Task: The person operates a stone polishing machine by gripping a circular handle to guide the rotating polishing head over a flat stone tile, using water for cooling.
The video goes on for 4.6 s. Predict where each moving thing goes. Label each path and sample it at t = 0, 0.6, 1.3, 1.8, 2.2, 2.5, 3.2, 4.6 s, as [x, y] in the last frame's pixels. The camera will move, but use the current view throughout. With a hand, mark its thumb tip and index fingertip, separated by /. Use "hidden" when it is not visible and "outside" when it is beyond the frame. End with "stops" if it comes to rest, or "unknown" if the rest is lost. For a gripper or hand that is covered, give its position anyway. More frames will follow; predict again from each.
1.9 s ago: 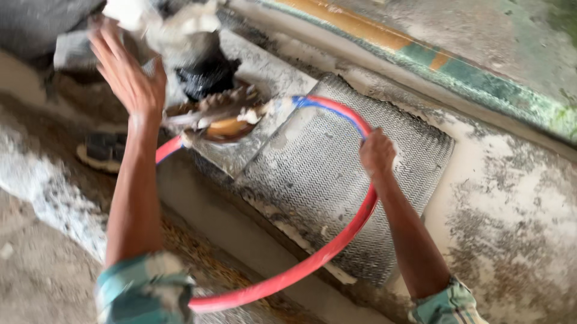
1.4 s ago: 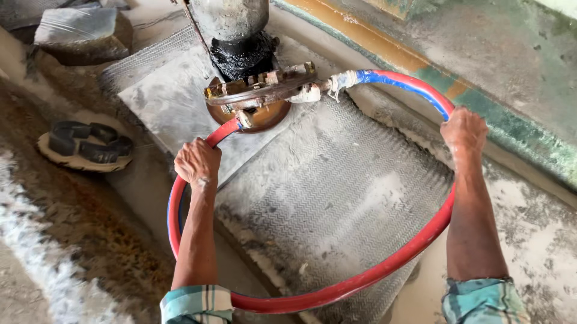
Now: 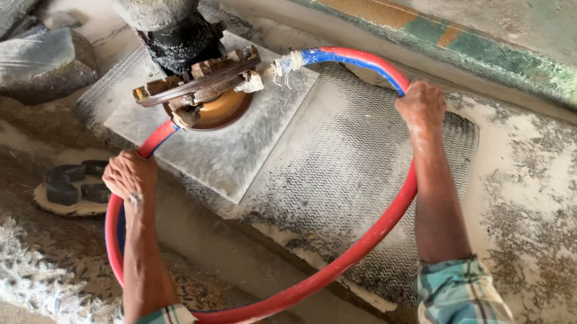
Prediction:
stone polishing machine with red ring handle: [204, 86] [270, 77] [298, 91] [303, 76] [310, 72] [310, 86] [285, 109] [313, 85]
left hand: [143, 156]/[137, 165] [225, 142]/[224, 150] [259, 159]/[257, 164] [265, 145]/[267, 154] [286, 128]/[284, 137] [292, 139]/[293, 146] [246, 155]/[247, 170] [293, 135]/[292, 142]
right hand: [410, 98]/[409, 94] [466, 62]/[466, 65] [488, 64]/[490, 68] [494, 49]/[501, 49] [501, 27]/[506, 29] [510, 45]/[511, 47] [503, 106]/[509, 106] [512, 64]/[524, 62]

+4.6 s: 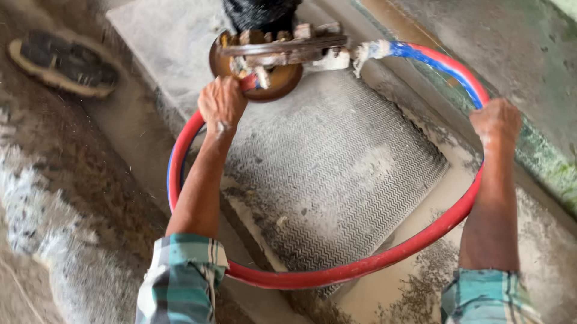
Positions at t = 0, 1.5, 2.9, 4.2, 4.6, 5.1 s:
stone polishing machine with red ring handle: [275, 50] [284, 51] [248, 53] [344, 52] [337, 54] [328, 57]
left hand: [233, 87]/[232, 94] [255, 85]/[246, 94] [204, 84]/[199, 98] [329, 77]/[325, 88] [329, 83]/[327, 88] [321, 85]/[317, 91]
right hand: [474, 111]/[486, 113] [502, 112]/[508, 114] [457, 131]/[473, 137] [543, 138]/[553, 148] [524, 147]/[541, 154] [510, 177]/[515, 179]

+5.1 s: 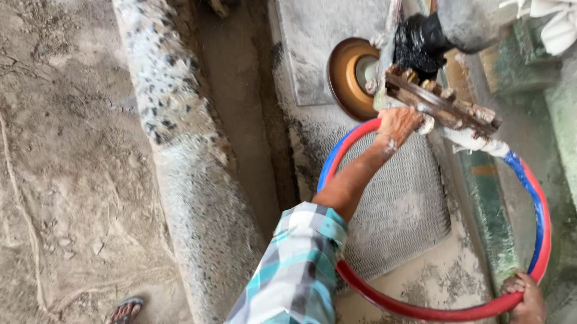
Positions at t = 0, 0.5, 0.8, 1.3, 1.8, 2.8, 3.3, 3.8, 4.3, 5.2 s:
stone polishing machine with red ring handle: [433, 101] [434, 102] [434, 105] [419, 106] [378, 88] [332, 36] outside outside outside [303, 0]
left hand: [412, 119]/[406, 121] [416, 118]/[409, 124] [420, 123]/[416, 122] [396, 131]/[401, 124] [348, 104]/[348, 103] [296, 38]/[289, 39] outside outside outside outside
right hand: [513, 261]/[517, 264] [512, 252]/[521, 270] [507, 254]/[520, 272] [489, 270]/[499, 292] [382, 147]/[375, 155] [329, 75]/[325, 80] [377, 226]/[380, 223] [383, 65]/[403, 67] [399, 74]/[414, 68] [386, 102]/[389, 103]

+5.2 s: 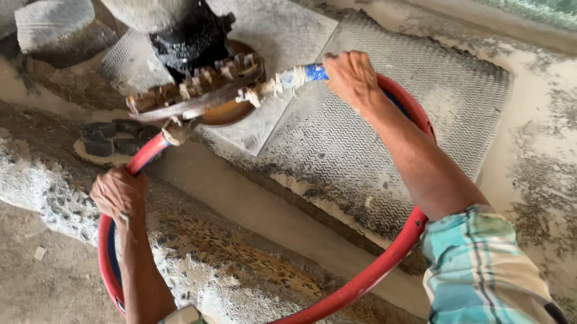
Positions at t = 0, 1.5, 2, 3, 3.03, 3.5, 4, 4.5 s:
stone polishing machine with red ring handle: [200, 94] [159, 116] [129, 92] [158, 107] [161, 104] [164, 87] [107, 78] [99, 84]
left hand: [125, 170]/[129, 185] [84, 183]/[85, 196] [48, 155]/[49, 167] [74, 169]/[78, 187] [77, 170]/[81, 187] [94, 149]/[95, 167] [28, 141]/[32, 150] [29, 143]/[30, 154]
right hand: [337, 70]/[339, 68] [294, 97]/[296, 93] [262, 86]/[266, 82] [291, 82]/[298, 86] [293, 81]/[299, 84] [289, 78]/[301, 67] [241, 76]/[244, 70] [235, 90]/[236, 85]

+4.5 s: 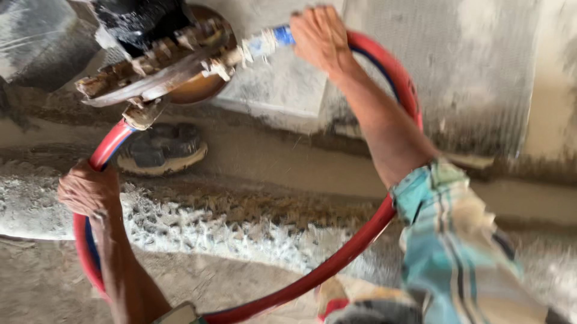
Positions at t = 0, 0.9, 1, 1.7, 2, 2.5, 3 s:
stone polishing machine with red ring handle: [158, 74] [175, 103] [180, 110] [202, 113] [217, 110] [220, 124] [215, 124]
left hand: [93, 169]/[101, 178] [109, 198]/[116, 205] [109, 195]/[113, 212] [139, 198]/[133, 219] [147, 208]/[148, 224] [144, 223]/[152, 235] [156, 205]/[149, 228]
right hand: [304, 38]/[306, 31] [327, 60]/[325, 61] [322, 67]/[323, 68] [339, 60]/[341, 64] [350, 57]/[353, 65] [354, 68]/[357, 77] [347, 62]/[349, 73]

